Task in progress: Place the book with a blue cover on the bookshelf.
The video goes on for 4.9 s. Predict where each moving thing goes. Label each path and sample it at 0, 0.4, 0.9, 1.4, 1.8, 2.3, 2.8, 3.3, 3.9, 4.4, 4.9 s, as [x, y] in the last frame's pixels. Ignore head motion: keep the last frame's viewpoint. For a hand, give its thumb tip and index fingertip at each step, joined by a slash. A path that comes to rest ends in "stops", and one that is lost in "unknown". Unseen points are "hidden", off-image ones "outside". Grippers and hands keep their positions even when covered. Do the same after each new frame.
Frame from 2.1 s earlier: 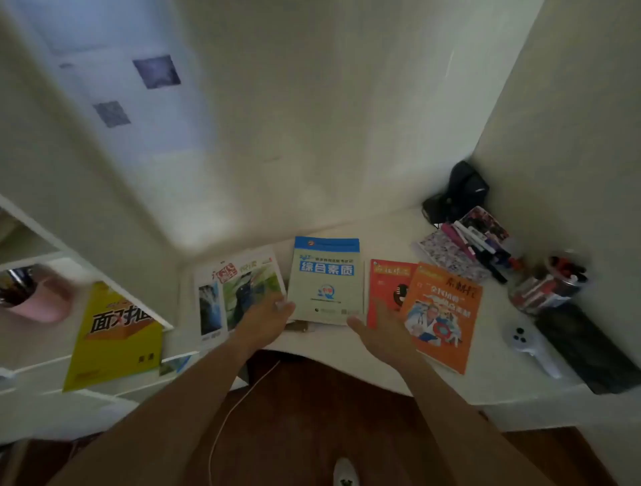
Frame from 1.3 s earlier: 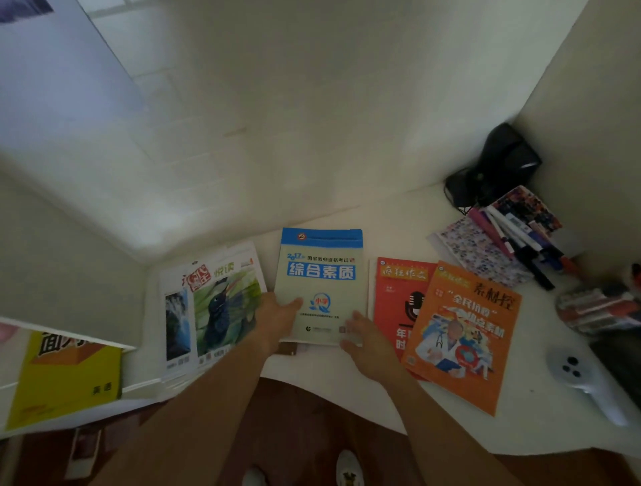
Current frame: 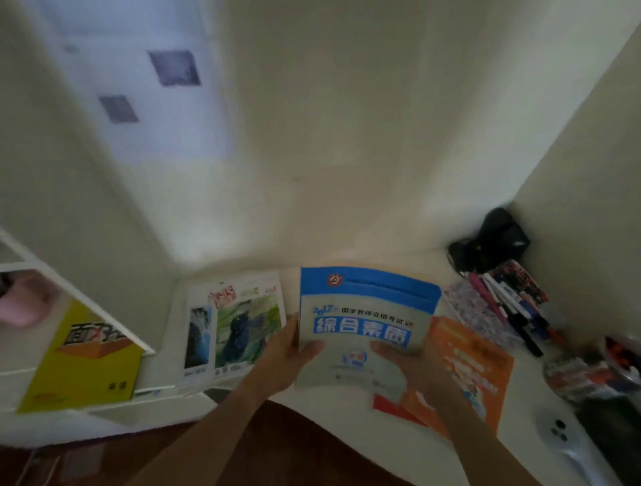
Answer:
blue and pale green book: [363, 333] outside hidden hidden hidden hidden hidden hidden hidden hidden hidden
orange and red magazines: [466, 376] [466, 376] [466, 376] [466, 376] [466, 376] [466, 376] [466, 376] [466, 376] [466, 376] [466, 376] [438, 364]
left hand: [324, 339]/[316, 314] outside unknown
right hand: [373, 345]/[376, 323] outside unknown

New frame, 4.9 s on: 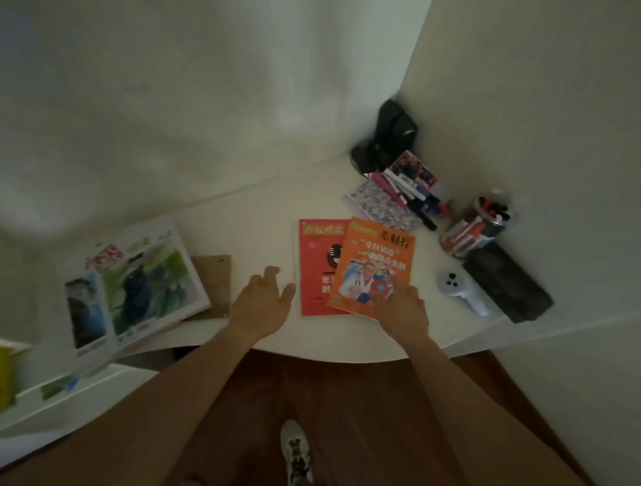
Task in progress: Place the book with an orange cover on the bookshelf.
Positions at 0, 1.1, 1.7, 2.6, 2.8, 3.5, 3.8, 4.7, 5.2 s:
orange and red magazines: [363, 269] [345, 244] [315, 278] hidden hidden hidden hidden hidden hidden
left hand: [292, 280]/[279, 267] [303, 262]/[298, 248] [290, 294]/[286, 277] unknown
right hand: [372, 292]/[387, 278] [352, 262]/[356, 247] [329, 296]/[328, 282] unknown

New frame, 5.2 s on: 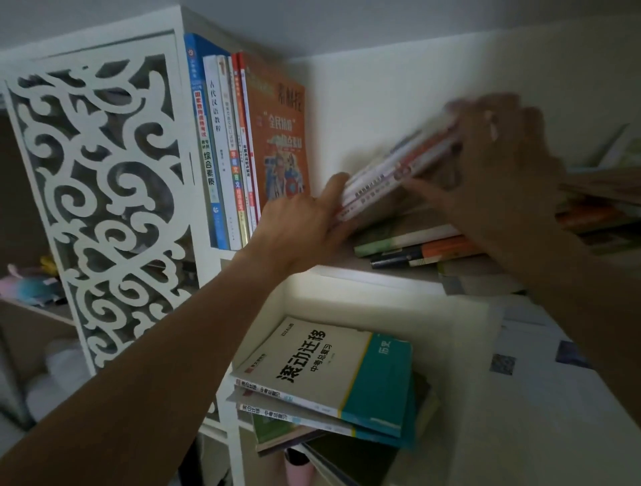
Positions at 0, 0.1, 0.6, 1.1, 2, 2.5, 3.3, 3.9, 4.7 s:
pair of white and teal books: [325, 376] [325, 376] [325, 376] [325, 376] [325, 376] [325, 376] [325, 376] [325, 376] [333, 352]
bunch of thin red and white books: [401, 168] [391, 147] [283, 149] [283, 142] [274, 142] [263, 148] [254, 150] [251, 155] [231, 225]
left hand: [358, 213]/[345, 174] [351, 197]/[327, 177] [306, 193]/[262, 152] [303, 162]/[273, 108] [268, 183]/[200, 150] [254, 157]/[250, 112] [229, 190]/[203, 162] [254, 221]/[226, 172] [271, 402]/[260, 396]
right hand: [407, 186]/[458, 120] [391, 157]/[463, 120] [277, 195]/[293, 150] [273, 240]/[289, 172] [252, 240]/[291, 157] [259, 133]/[270, 96] [249, 213]/[286, 146] [256, 230]/[279, 149] [337, 403]/[334, 382]

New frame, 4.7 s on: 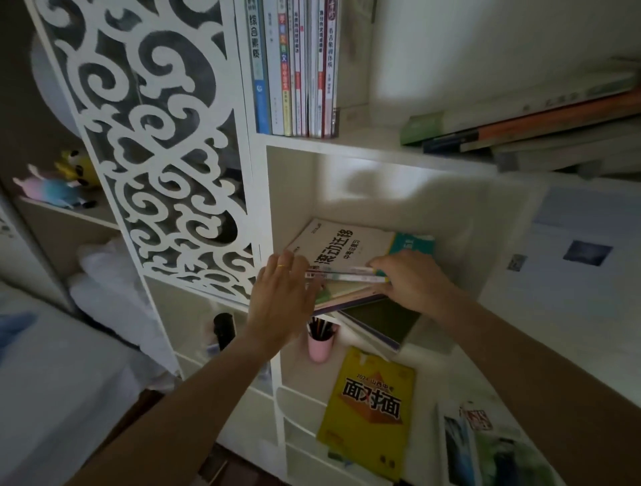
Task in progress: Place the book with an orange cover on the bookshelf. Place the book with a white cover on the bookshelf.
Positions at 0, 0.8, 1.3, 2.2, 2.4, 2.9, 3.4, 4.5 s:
pair of white and teal books: [356, 253] [357, 338] [368, 360] [367, 355] [349, 350] [371, 257] [482, 274] [633, 485]
left hand: [319, 274]/[305, 272] [321, 318]/[320, 275] [299, 305]/[312, 317] [302, 277]/[325, 293] [286, 263]/[316, 286] [315, 224]/[312, 211] [432, 208]/[388, 198] [577, 474]/[573, 437]
right hand: [372, 280]/[369, 265] [403, 286]/[396, 301] [433, 340]/[424, 323] [420, 300]/[414, 286] [399, 289]/[394, 273] [426, 209]/[443, 197] [564, 232]/[581, 204] outside

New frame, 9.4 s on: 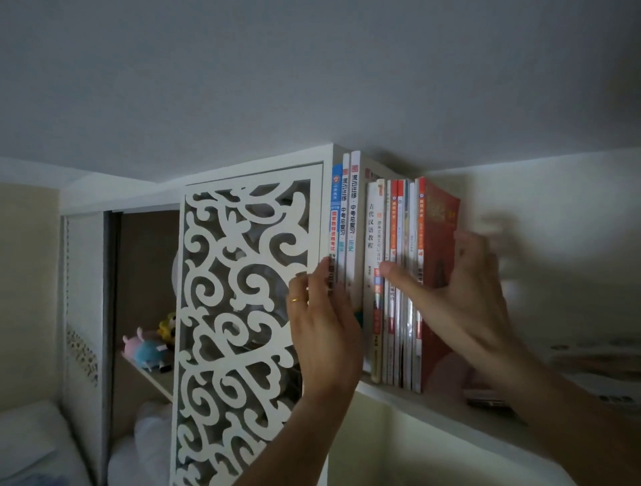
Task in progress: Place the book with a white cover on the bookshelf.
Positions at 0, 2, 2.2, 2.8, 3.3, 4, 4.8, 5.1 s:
blue and pale green book: [335, 235] hidden [222, 303] [302, 245] [358, 246] [380, 238] [346, 233] [346, 233]
orange and red magazines: [396, 261] [378, 256] [381, 244] [455, 243] [453, 246] [451, 242] [388, 234] [388, 234]
white and yellow textbooks: [377, 256] [358, 256] [363, 244] [424, 265] [424, 267] [423, 267] [367, 227] [367, 227]
bunch of thin red and white books: [429, 266] [409, 251] [411, 233] [480, 227] [477, 225] [473, 226] [423, 249] [420, 246]
right hand: [382, 273]/[441, 232] [343, 271]/[414, 217] [339, 290]/[415, 222] [407, 295]/[472, 227] [399, 293]/[466, 226] [403, 294]/[471, 218] [384, 261]/[431, 228] [382, 260]/[422, 226]

